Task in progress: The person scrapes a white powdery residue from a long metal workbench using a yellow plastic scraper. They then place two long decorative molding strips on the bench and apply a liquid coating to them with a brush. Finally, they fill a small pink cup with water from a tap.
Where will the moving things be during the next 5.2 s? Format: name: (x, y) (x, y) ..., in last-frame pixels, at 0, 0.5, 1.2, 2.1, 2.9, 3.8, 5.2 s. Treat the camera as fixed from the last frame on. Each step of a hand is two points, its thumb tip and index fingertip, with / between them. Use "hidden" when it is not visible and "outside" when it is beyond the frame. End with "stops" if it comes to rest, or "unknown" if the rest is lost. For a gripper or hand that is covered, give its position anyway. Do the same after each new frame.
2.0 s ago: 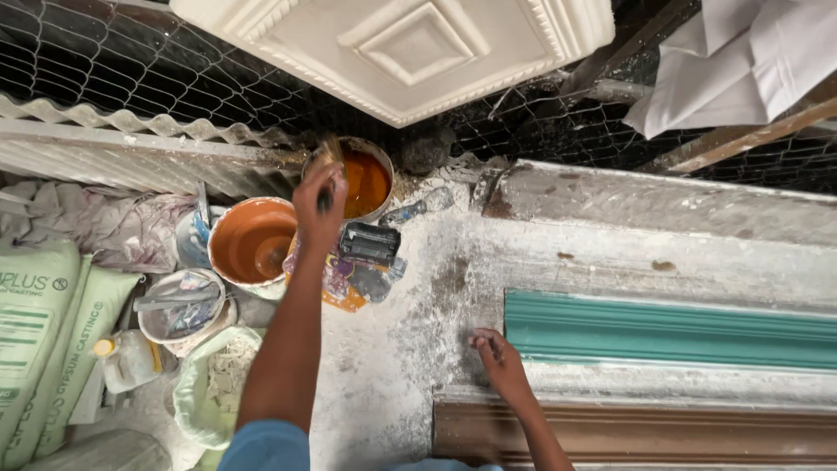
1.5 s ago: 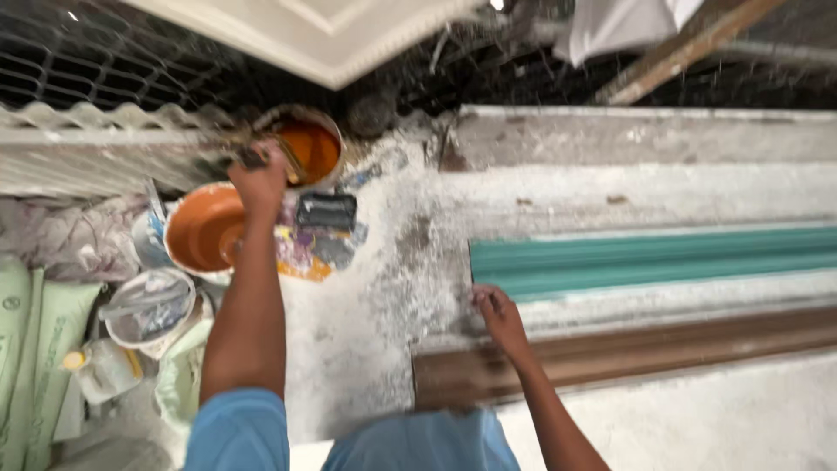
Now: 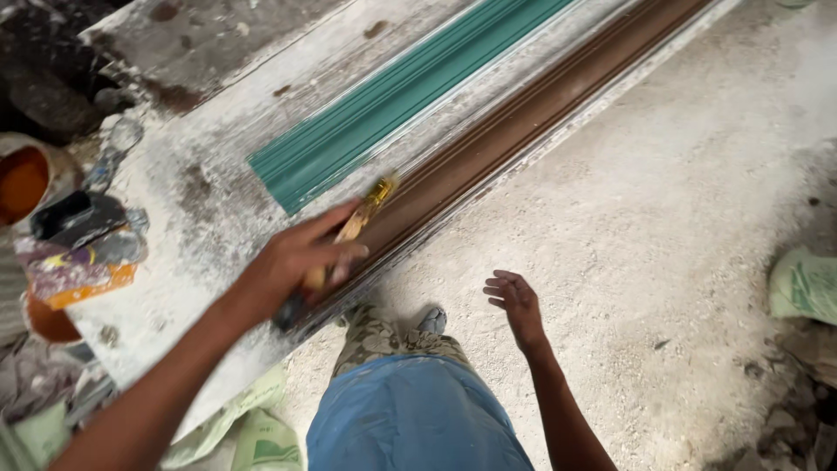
paintbrush with wooden black-tipped handle: (345, 235) (411, 164) (611, 13) outside outside outside outside
left hand: (341, 265)/(363, 247) (421, 182)/(433, 166) (620, 27)/(633, 10) outside outside outside outside
right hand: (505, 281)/(496, 275) (533, 254)/(525, 246) (622, 176)/(611, 172) (771, 53)/(756, 54) outside outside outside

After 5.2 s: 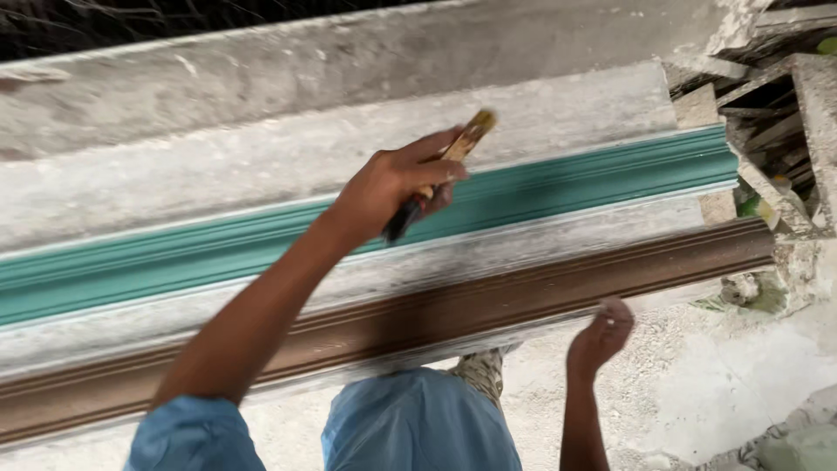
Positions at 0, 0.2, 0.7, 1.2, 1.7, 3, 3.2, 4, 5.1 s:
paintbrush with wooden black-tipped handle: (445, 167) (363, 183) (70, 268) outside outside outside outside outside (85, 394)
left hand: (445, 192)/(462, 177) (367, 207)/(375, 155) (92, 287)/(86, 277) outside outside outside outside outside (76, 416)/(96, 386)
right hand: (606, 309)/(609, 302) (526, 311)/(523, 302) (354, 384)/(353, 374) (237, 428)/(244, 412) (21, 439)/(32, 423) outside outside outside (123, 438)/(140, 420)

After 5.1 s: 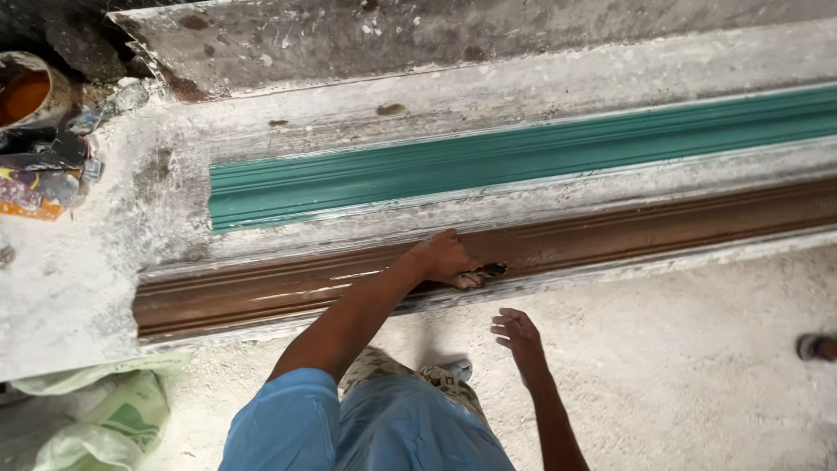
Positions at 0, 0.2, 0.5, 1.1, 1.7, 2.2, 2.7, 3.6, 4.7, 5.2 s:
paintbrush with wooden black-tipped handle: (471, 275) (518, 267) (609, 259) (799, 233) outside outside outside (769, 205) (390, 256) (260, 277)
left hand: (471, 290)/(474, 270) (517, 282)/(530, 258) (601, 272)/(614, 253) (796, 247)/(799, 229) outside outside outside (782, 202)/(765, 193) (403, 258)/(383, 244) (274, 277)/(257, 270)
right hand: (505, 315)/(499, 308) (560, 300)/(552, 293) (627, 273)/(616, 269) (830, 250)/(814, 248) outside outside outside outside (504, 224)/(494, 223) (420, 241)/(417, 237)

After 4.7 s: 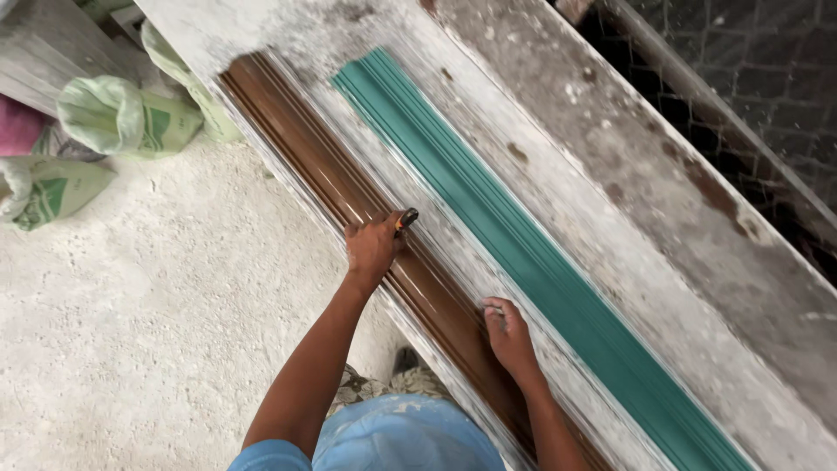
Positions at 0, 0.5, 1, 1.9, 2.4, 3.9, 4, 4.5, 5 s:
paintbrush with wooden black-tipped handle: (396, 226) (318, 135) (278, 83) (413, 231) (540, 363) outside outside outside outside
left hand: (402, 238)/(403, 214) (324, 146)/(322, 130) (281, 96)/(277, 78) (406, 244)/(417, 239) (534, 379)/(532, 367) outside outside outside outside
right hand: (488, 310)/(485, 303) (426, 244)/(429, 242) (416, 247)/(422, 248) (430, 370)/(436, 367) outside outside outside outside outside

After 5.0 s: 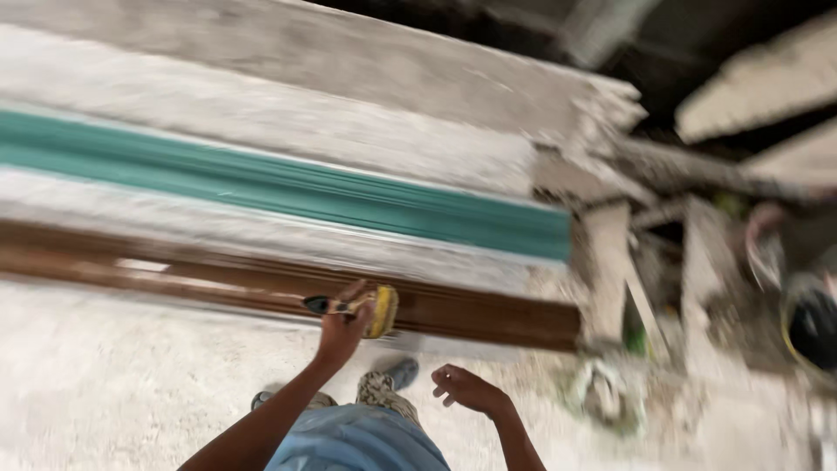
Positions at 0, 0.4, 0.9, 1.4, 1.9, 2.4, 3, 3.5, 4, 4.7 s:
paintbrush with wooden black-tipped handle: (356, 309) (89, 413) outside outside outside outside outside outside outside (166, 193)
left hand: (371, 305)/(365, 280) (86, 391)/(85, 379) outside outside outside outside outside outside outside (154, 207)/(166, 193)
right hand: (436, 374)/(436, 381) (236, 335)/(245, 331) outside/(13, 332) outside outside outside outside outside outside (72, 292)/(89, 283)

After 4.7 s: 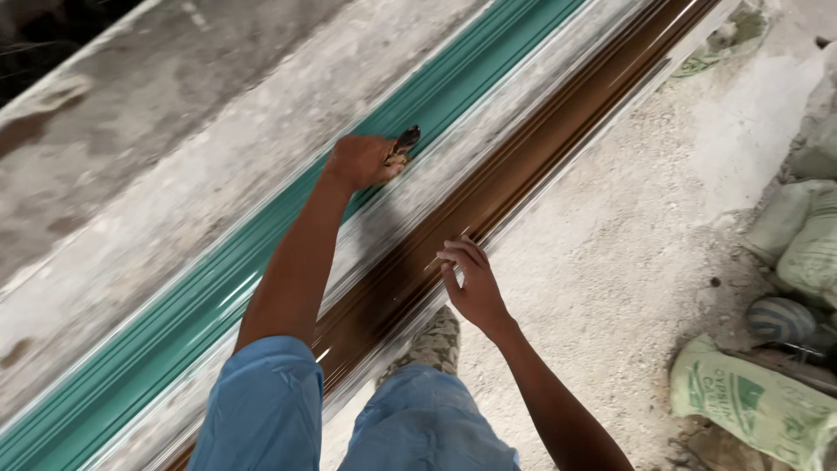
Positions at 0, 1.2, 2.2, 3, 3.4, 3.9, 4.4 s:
paintbrush with wooden black-tipped handle: (398, 153) outside outside (471, 26) (348, 133) (209, 263) (54, 420)
left hand: (406, 169)/(394, 157) outside outside (480, 22)/(464, 17) (346, 131)/(337, 119) (205, 272)/(195, 247) (49, 429)/(32, 403)
right hand: (443, 267)/(440, 256) outside outside outside (467, 130)/(459, 119) (350, 238)/(344, 225) (256, 350)/(256, 329)

